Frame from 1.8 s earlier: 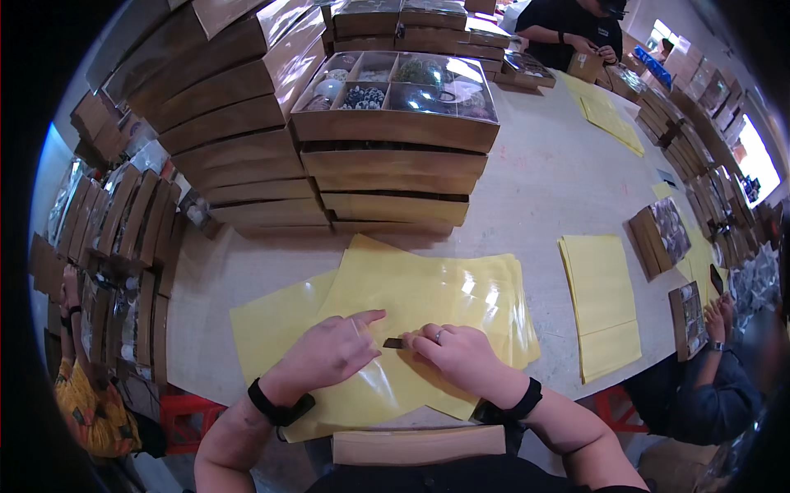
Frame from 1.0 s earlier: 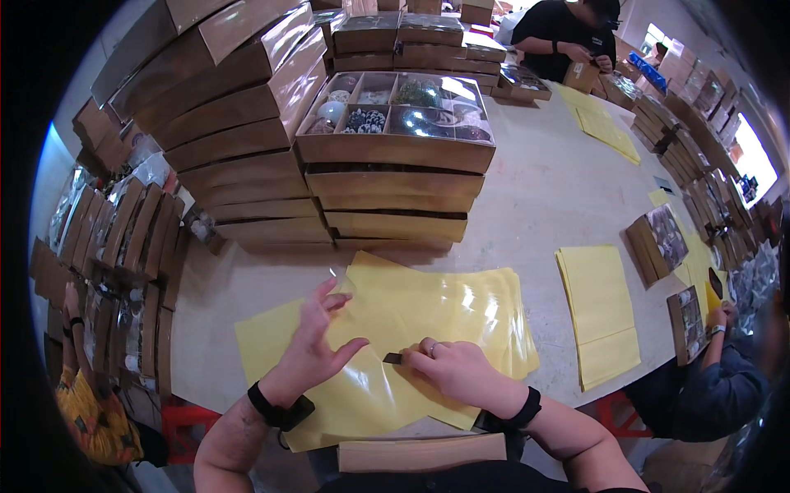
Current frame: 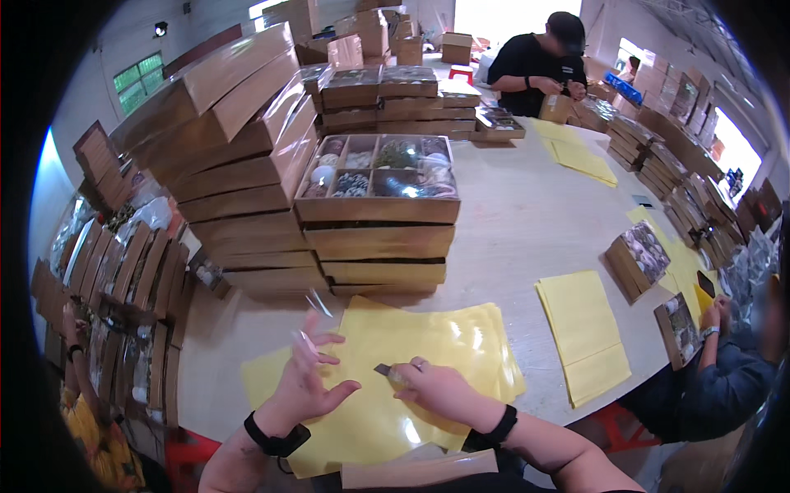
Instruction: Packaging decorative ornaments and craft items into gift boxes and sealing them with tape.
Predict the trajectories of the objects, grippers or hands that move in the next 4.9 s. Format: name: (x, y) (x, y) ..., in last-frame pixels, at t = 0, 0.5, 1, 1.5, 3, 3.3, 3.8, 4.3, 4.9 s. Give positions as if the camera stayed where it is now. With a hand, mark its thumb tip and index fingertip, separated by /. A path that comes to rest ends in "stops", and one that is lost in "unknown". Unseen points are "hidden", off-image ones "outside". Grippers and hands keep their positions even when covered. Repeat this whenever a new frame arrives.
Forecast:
ornament gift box with clear lid: (420, 471) (420, 471) (420, 471) (412, 463) (426, 476) (425, 475) (445, 458) (438, 478) (436, 479)
clear round sticker: (304, 345) (327, 396) (355, 447) (339, 430) hidden hidden hidden (283, 448) (278, 446)
clear round sticker: (318, 303) (351, 376) (393, 449) (389, 415) (351, 407) (344, 402) (331, 393) (349, 418) (350, 418)
left hand: (359, 392)/(304, 334) (348, 409)/(282, 305) outside/(381, 437) (401, 479)/(341, 421) (361, 476)/(331, 389) (382, 469)/(314, 396) outside/(274, 427) outside/(280, 453) outside/(283, 441)
right hand: (399, 398)/(398, 372) (419, 400)/(418, 387) (441, 448)/(442, 445) (421, 460)/(423, 434) outside/(476, 453) outside/(477, 453) (493, 485)/(490, 431) (467, 442)/(457, 422) (431, 450)/(443, 454)

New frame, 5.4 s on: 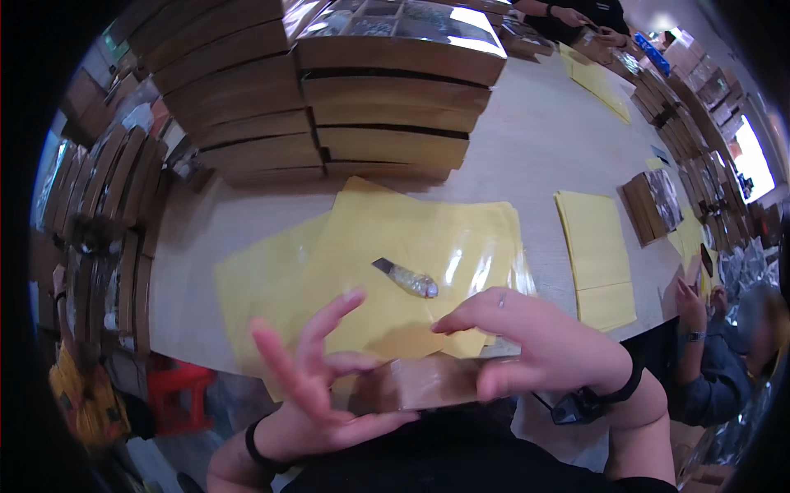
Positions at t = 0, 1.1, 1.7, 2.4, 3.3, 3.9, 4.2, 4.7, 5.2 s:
ornament gift box with clear lid: (426, 385) (445, 403) (443, 400) (449, 400) (455, 406) (452, 401) stops
clear round sticker: hidden hidden (335, 319) (374, 257) (400, 382) (396, 369) (378, 362) (347, 349) (454, 387)
clear round sticker: hidden (399, 398) (383, 372) (446, 325) hidden hidden hidden hidden hidden
left hand: (403, 414)/(258, 320) (381, 418)/(376, 318) (355, 433)/(333, 300) (405, 361)/(387, 254) (411, 438)/(421, 396) (406, 432)/(418, 362) (372, 385)/(370, 337) (340, 359)/(338, 346) (424, 400)/(417, 390)
right hand: (467, 396)/(456, 323) (497, 438)/(485, 374) (511, 440)/(500, 373) (455, 328)/(454, 321) (396, 336)/(400, 327) (382, 307)/(390, 297) (439, 281)/(432, 287) (570, 355)/(573, 347) (545, 413)/(554, 348)

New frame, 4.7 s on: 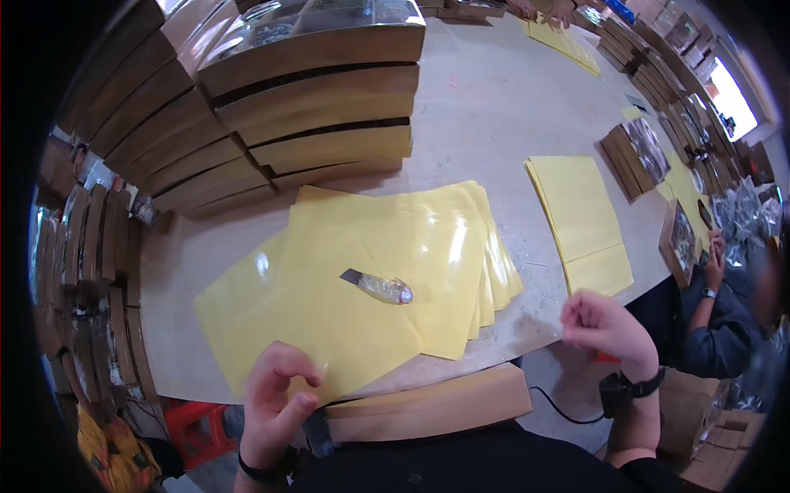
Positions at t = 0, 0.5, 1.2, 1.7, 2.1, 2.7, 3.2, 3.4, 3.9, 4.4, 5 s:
small utility knife: (378, 287) (378, 287) (378, 287) (378, 287) (378, 287) (378, 287) (378, 287) (378, 288) (268, 284) (262, 300) (267, 296)
ornament gift box with clear lid: (426, 408) (426, 408) (436, 397) (446, 395) (459, 387) (435, 390) (428, 432) (417, 412) stops
clear round sticker: (318, 373) (428, 402) (409, 389) hidden hidden hidden hidden hidden hidden hidden hidden
left hand: (313, 385)/(309, 372) (397, 419)/(389, 410) (407, 406)/(391, 387) (416, 415)/(377, 349) (421, 430)/(435, 391) (376, 435)/(338, 390) (386, 450)/(409, 412) (343, 443)/(357, 388) (339, 362)/(333, 330) (238, 329)/(231, 309) (316, 419)/(302, 410)
right hand: (562, 337)/(564, 328) (537, 411)/(539, 340) (466, 432)/(473, 375) (478, 425)/(489, 366) (481, 417)/(519, 337) (518, 430)/(528, 347) (483, 331)/(475, 286) (418, 301)/(403, 264) (290, 280)/(277, 272) (277, 297)/(263, 291) (287, 294)/(263, 263)

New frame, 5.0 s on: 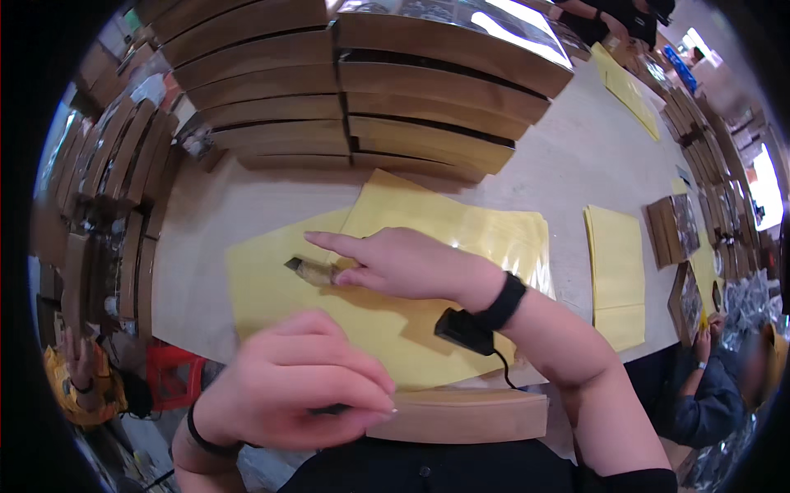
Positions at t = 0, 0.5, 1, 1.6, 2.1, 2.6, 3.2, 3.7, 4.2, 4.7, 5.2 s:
ornament gift box with clear lid: (457, 417) (472, 419) (445, 419) outside (447, 10) (450, 7) (463, 7) stops
left hand: (378, 417)/(368, 407) (467, 422)/(444, 362) (418, 380)/(422, 378) (212, 305)/(225, 315) unknown
right hand: (343, 276)/(321, 236) (537, 335)/(531, 284) (506, 443)/(495, 403) (673, 72)/(645, 51) (556, 36)/(523, 45) (567, 34)/(537, 44) (593, 130)/(537, 135) (509, 248)/(498, 245) (512, 261)/(508, 259) stops

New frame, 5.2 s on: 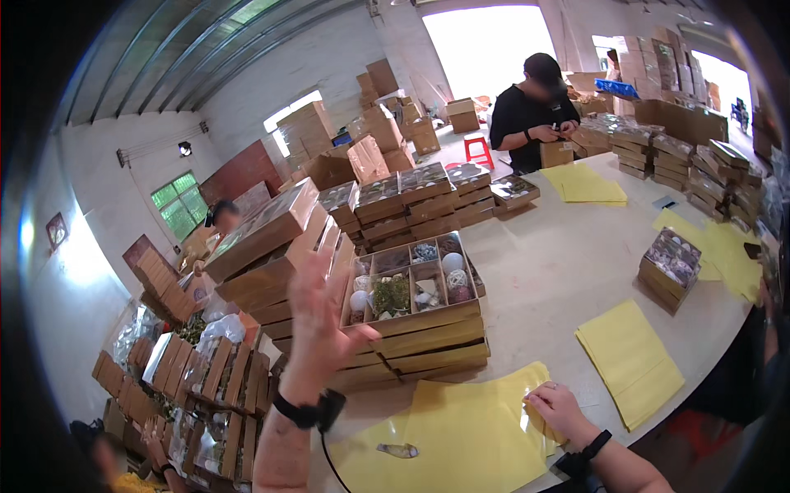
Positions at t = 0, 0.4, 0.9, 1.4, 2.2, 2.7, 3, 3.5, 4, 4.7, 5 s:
ornament gift box with clear lid: hidden hidden hidden hidden (443, 280) (441, 283) (450, 278) (665, 258) stops
ornament gift box with clear lid: hidden hidden hidden hidden (403, 275) (403, 275) (403, 275) (403, 275) (403, 275) (397, 297) (403, 289)
left hand: (374, 320)/(333, 264) (413, 326)/(419, 288) (488, 449)/(506, 421) (512, 476)/(527, 434) (510, 435)/(508, 409) (508, 455)/(506, 432) (510, 460)/(510, 437) (498, 448)/(496, 429) (496, 447)/(491, 428) (520, 460)/(511, 434) (518, 457)/(509, 431)
right hand: (532, 400)/(530, 400) (531, 400)/(529, 401) (549, 372)/(550, 372) (665, 230)/(672, 210) (460, 285)/(477, 285) (445, 291)/(459, 296) (460, 276)/(471, 271) (680, 269)/(677, 279) (632, 244)/(634, 230) (423, 290)/(438, 301) (429, 288)/(431, 296)

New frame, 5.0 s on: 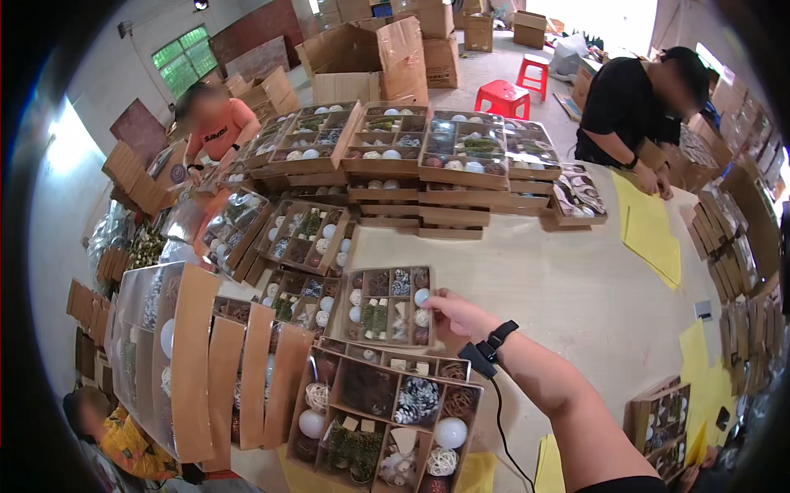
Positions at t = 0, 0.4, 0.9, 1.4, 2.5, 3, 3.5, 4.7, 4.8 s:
ornament gift box with clear lid: (388, 307) (629, 330) (668, 410) (676, 401) (676, 401) (676, 401) (676, 401) hidden hidden
pair of stacked ornament boxes: (578, 196) (578, 196) (578, 196) (578, 196) (568, 193) (568, 194) (596, 263) (701, 411) (701, 411)
left hand: (444, 486)/(446, 464) (434, 483)/(441, 461) (429, 479)/(438, 456) (429, 481)/(435, 458) outside/(427, 477) outside/(420, 482) (430, 489)/(434, 467) (436, 478)/(441, 454) (436, 478)/(441, 454)
right hand: (422, 301)/(422, 302) (641, 370)/(635, 361) (652, 433)/(640, 433) (677, 261)/(657, 275) (593, 207)/(584, 210) (585, 203)/(577, 208) (605, 296)/(599, 295) (725, 438)/(732, 440) unknown

